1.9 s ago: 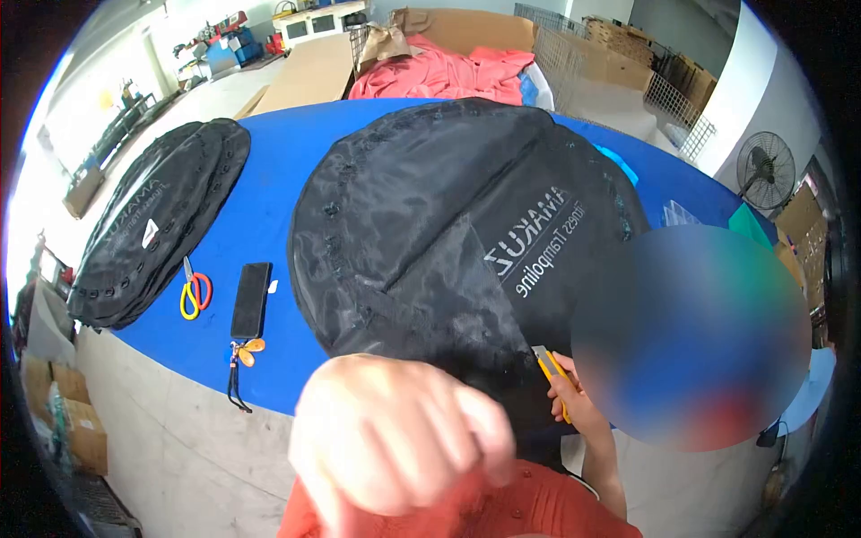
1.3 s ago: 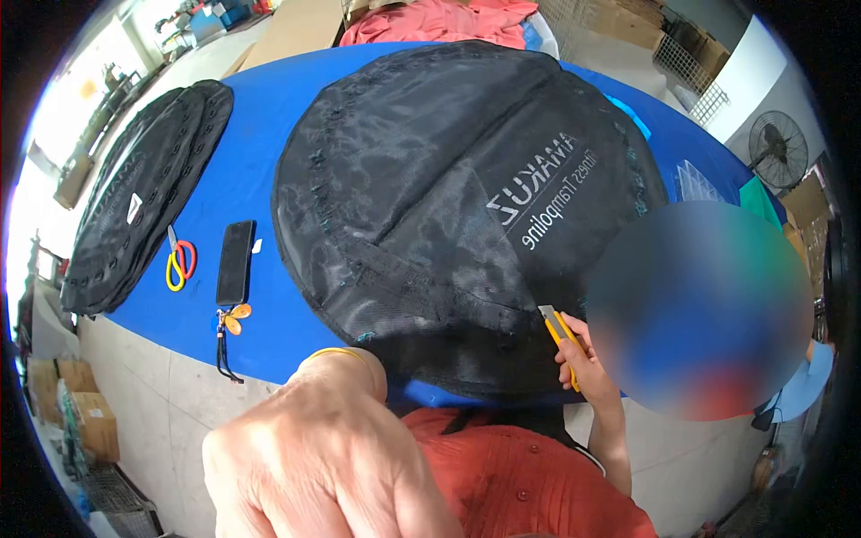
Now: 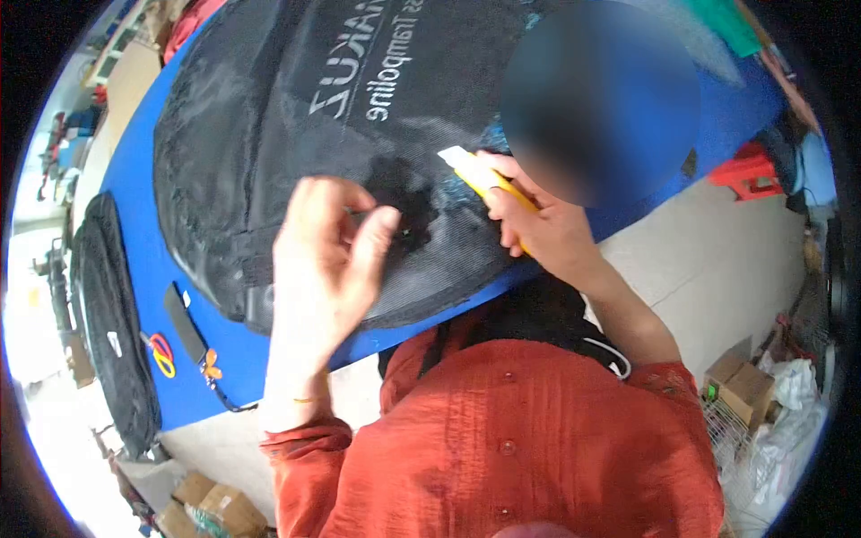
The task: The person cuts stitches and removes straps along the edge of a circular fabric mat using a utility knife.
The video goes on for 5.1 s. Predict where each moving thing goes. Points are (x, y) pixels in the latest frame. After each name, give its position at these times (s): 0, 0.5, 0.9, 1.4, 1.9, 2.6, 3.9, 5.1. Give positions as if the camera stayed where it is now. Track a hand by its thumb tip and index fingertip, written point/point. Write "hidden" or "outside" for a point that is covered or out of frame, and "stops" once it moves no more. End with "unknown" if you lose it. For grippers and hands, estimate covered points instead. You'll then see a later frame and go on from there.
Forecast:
yellow utility knife: (490, 186) (480, 180) (483, 196) (473, 206) (471, 211) (501, 212) (486, 153) (485, 147)
left hand: (386, 218)/(363, 210) (420, 206)/(387, 201) (413, 205)/(394, 208) (413, 206)/(394, 207) (412, 204)/(393, 207) (410, 206)/(390, 209) (625, 420)/(597, 439) (415, 205)/(401, 203)
right hand: (490, 197)/(480, 165) (486, 197)/(477, 158) (484, 209)/(470, 175) (477, 219)/(461, 185) (480, 222)/(464, 187) (504, 228)/(487, 191) (489, 163)/(477, 128) (488, 164)/(480, 125)

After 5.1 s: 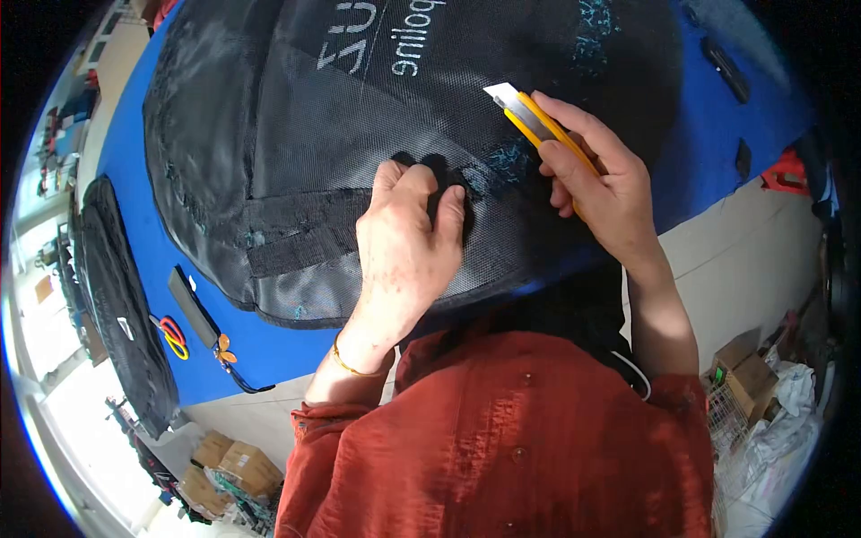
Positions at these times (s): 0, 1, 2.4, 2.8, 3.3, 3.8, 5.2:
yellow utility knife: (542, 129) (536, 215) (533, 215) (536, 224) (521, 198) (508, 188) (520, 191)
right hand: (545, 151)/(536, 100) (539, 234)/(524, 194) (539, 234)/(523, 196) (550, 244)/(533, 208) (532, 217)/(516, 179) (518, 208)/(500, 171) (535, 219)/(524, 175)

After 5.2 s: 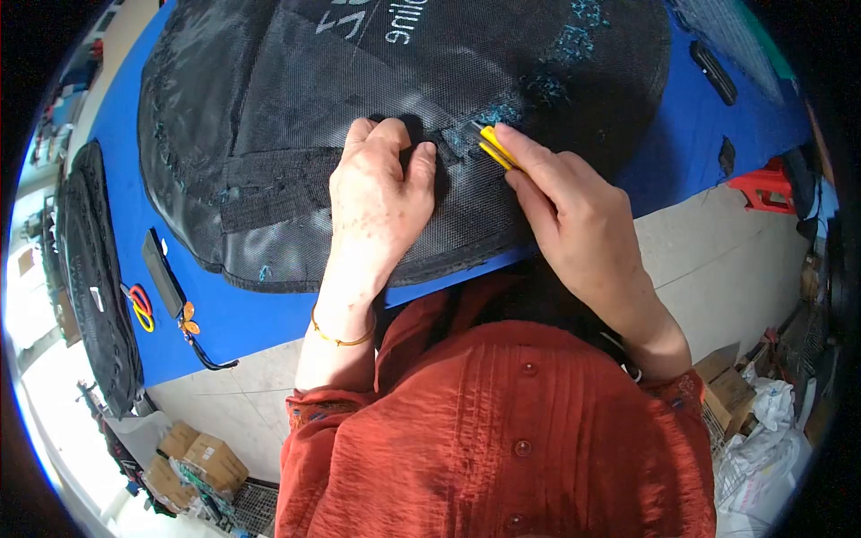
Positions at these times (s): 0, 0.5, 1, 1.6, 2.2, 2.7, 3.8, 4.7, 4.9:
yellow utility knife: (502, 152) (488, 164) (489, 161) (532, 107) (538, 88) (553, 115) stops
right hand: (516, 179)/(506, 129) (509, 194)/(493, 148) (508, 194)/(493, 146) (532, 114)/(525, 77) (543, 92)/(550, 73) (443, 215)/(446, 207) (435, 235)/(437, 230) (413, 265)/(418, 259) (430, 238)/(434, 234)

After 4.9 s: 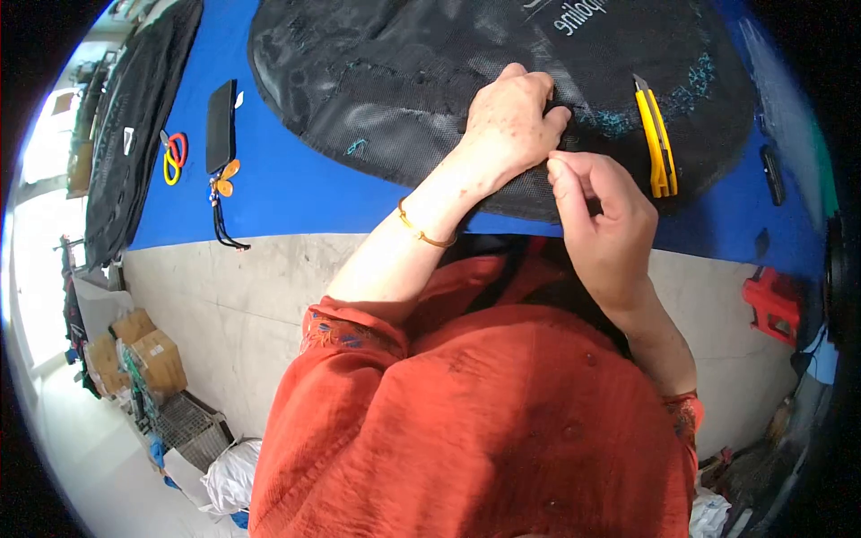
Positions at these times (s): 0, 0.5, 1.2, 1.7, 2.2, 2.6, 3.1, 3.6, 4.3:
right hand: (556, 170)/(562, 169) (520, 200)/(522, 190) (554, 157)/(554, 142) (549, 173)/(552, 159) (698, 116)/(700, 124) (720, 110)/(724, 115) (713, 110)/(718, 116) (713, 111)/(720, 118) (705, 111)/(708, 110)

